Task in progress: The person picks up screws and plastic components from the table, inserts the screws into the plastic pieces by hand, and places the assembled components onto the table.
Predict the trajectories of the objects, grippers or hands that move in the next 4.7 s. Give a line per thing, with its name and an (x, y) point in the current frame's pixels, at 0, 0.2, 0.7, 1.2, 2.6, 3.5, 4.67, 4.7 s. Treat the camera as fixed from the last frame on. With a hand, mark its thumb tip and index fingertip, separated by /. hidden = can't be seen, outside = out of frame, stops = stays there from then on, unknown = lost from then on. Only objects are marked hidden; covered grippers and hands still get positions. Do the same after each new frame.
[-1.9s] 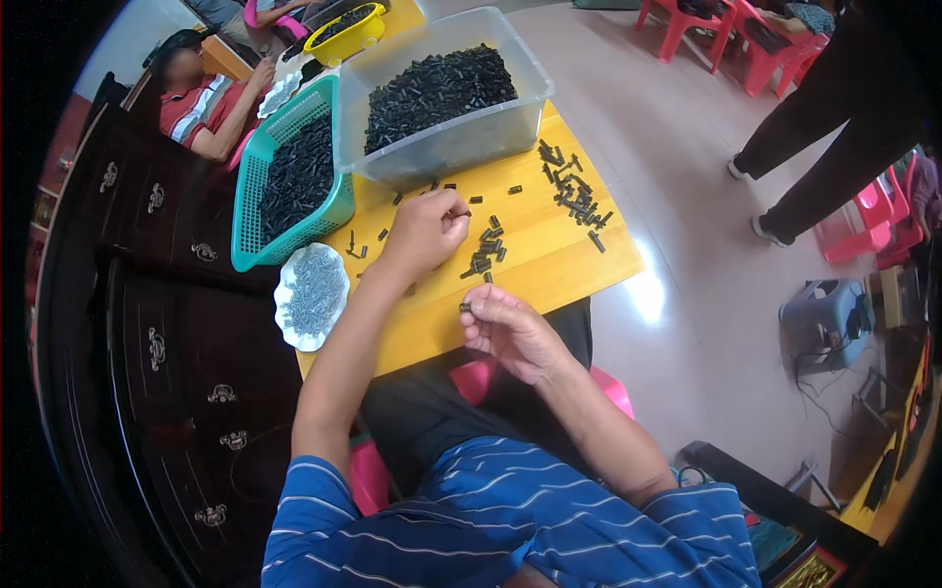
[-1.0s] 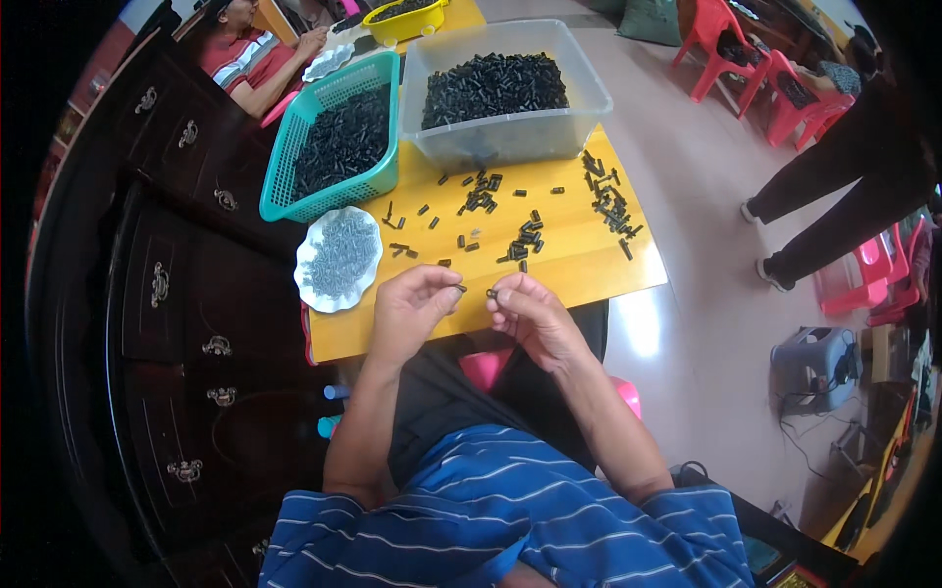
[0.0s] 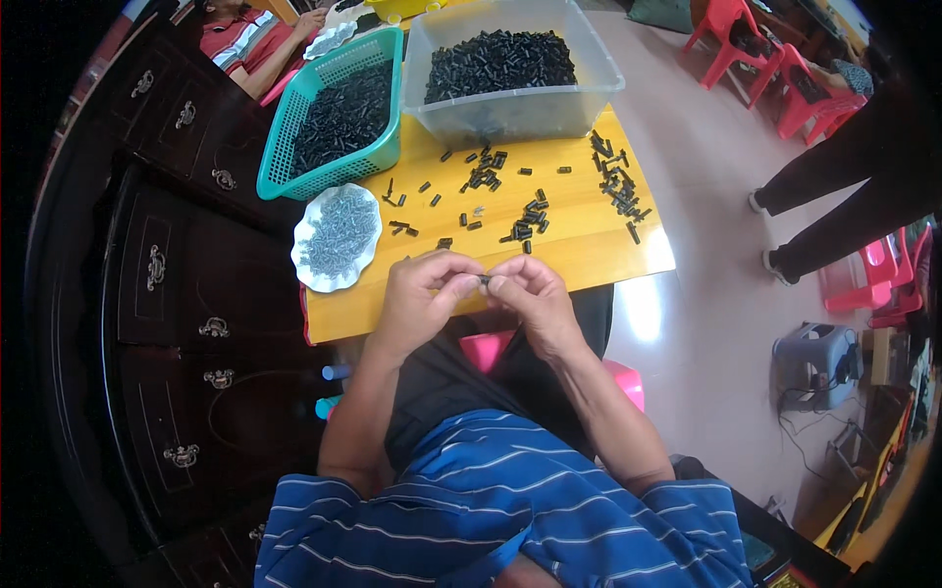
left hand: (471, 276)/(475, 267) (476, 280)/(478, 252) (487, 282)/(492, 255) (492, 284)/(495, 259) (475, 247)/(478, 228) (517, 261)/(528, 249) (485, 278)/(487, 251) (487, 279)/(490, 252)
right hand: (494, 277)/(493, 273) (497, 277)/(489, 271) (501, 272)/(491, 272) (503, 269)/(494, 274) (472, 321)/(477, 308) (466, 366)/(476, 366) (500, 267)/(491, 271) (502, 267)/(492, 271)

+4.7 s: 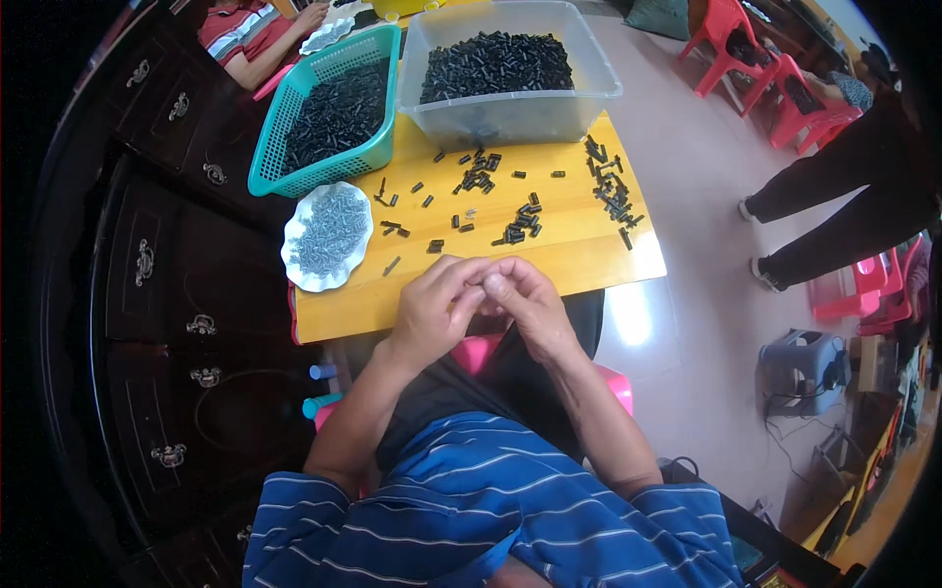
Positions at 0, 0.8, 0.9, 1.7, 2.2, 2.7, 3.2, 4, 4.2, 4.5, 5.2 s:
black plastic sleeve: hidden (472, 298) (471, 298) (495, 280) hidden hidden hidden hidden (458, 290) (463, 283) (468, 279)
small silver screw: (469, 213) hidden hidden (495, 267) (479, 283) hidden hidden hidden hidden hidden hidden
left hand: (478, 282)/(482, 256) (471, 206)/(466, 202) (471, 204)/(467, 201) (490, 267)/(492, 262) (470, 282)/(470, 278) (453, 275)/(454, 285) (449, 269)/(452, 274) (449, 266)/(449, 279) (447, 265)/(448, 278) (451, 271)/(452, 275) (453, 271)/(453, 272)
right hand: (494, 271)/(483, 275) (482, 286)/(474, 290) (482, 286)/(474, 290) (505, 264)/(492, 272) (486, 283)/(484, 289) (471, 286)/(471, 288) (467, 277)/(462, 279) (468, 279)/(470, 285) (470, 276)/(472, 283) (478, 265)/(476, 271) (482, 262)/(476, 266)

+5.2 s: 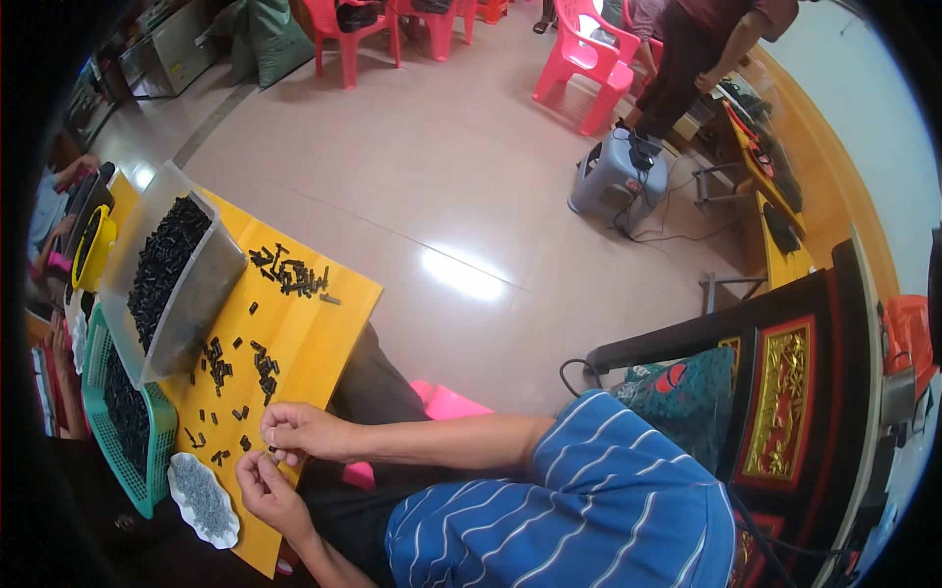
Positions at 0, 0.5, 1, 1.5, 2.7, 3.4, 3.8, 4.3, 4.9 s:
black plastic sleeve: (272, 450) (270, 448) (276, 470) (276, 469) (288, 458) (281, 450) (280, 447) (292, 453) (286, 458)
thin black plastic insert: hidden hidden hidden hidden hidden hidden (220, 390) (242, 419) (280, 461)
left hand: (262, 455)/(264, 453) (264, 451)/(264, 451) (264, 460)/(253, 450) (267, 462)/(264, 455) (255, 437)/(253, 432) (225, 394)/(222, 389) (215, 395)/(210, 390) (211, 395)/(208, 395) (272, 463)/(269, 458)
right hand: (266, 431)/(269, 435) (264, 429)/(268, 434) (269, 456)/(274, 460) (273, 454)/(278, 460) (279, 445)/(284, 451) (275, 437)/(279, 445) (280, 440)/(276, 441) (286, 441)/(283, 440) (286, 452)/(284, 453)

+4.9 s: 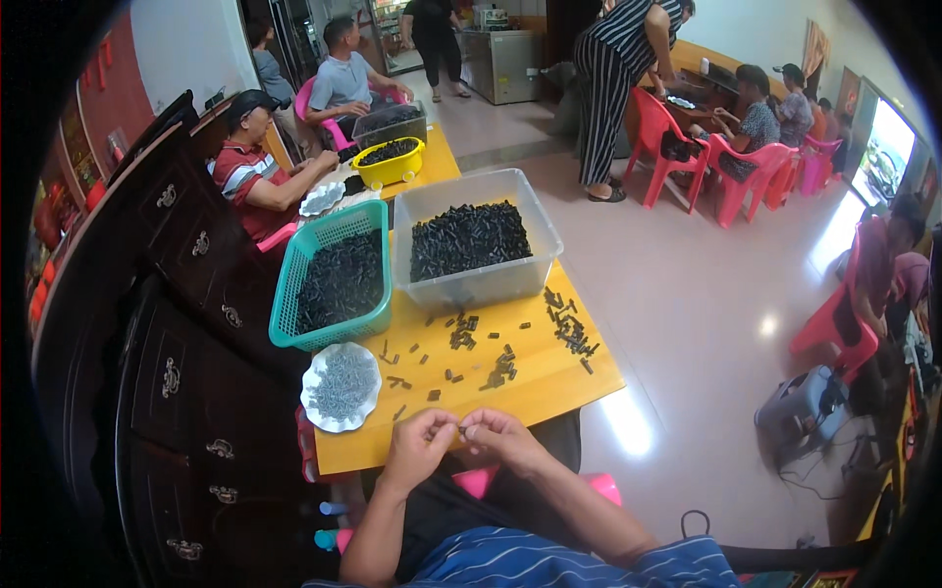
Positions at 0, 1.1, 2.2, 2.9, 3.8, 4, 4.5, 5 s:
black plastic sleeve: (464, 429) (450, 456) (458, 440) (457, 439) (446, 436) (449, 434) (444, 438) (462, 432)
left hand: (451, 422)/(452, 418) (446, 454)/(441, 439) (447, 433)/(450, 425) (449, 436)/(452, 428) (454, 450)/(455, 420) (452, 440)/(455, 419) (449, 440)/(450, 426) (465, 434)/(462, 421)
right hand: (470, 426)/(464, 425) (455, 457)/(450, 453) (468, 440)/(458, 435) (464, 438)/(455, 435) (460, 432)/(452, 432) (458, 433)/(452, 434) (452, 432)/(445, 439) (482, 419)/(464, 427)

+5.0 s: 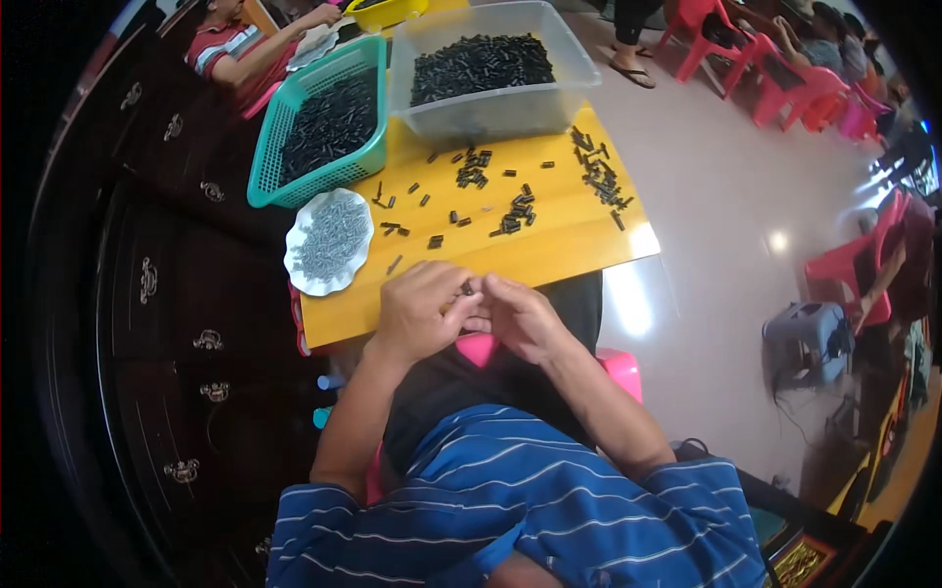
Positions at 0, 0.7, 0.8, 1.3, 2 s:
left hand: (472, 290)/(469, 274) (472, 302)/(475, 280) (462, 296)/(465, 280) (346, 159)/(344, 141) (434, 250)/(432, 240)
right hand: (493, 272)/(470, 281) (484, 285)/(465, 294) stops

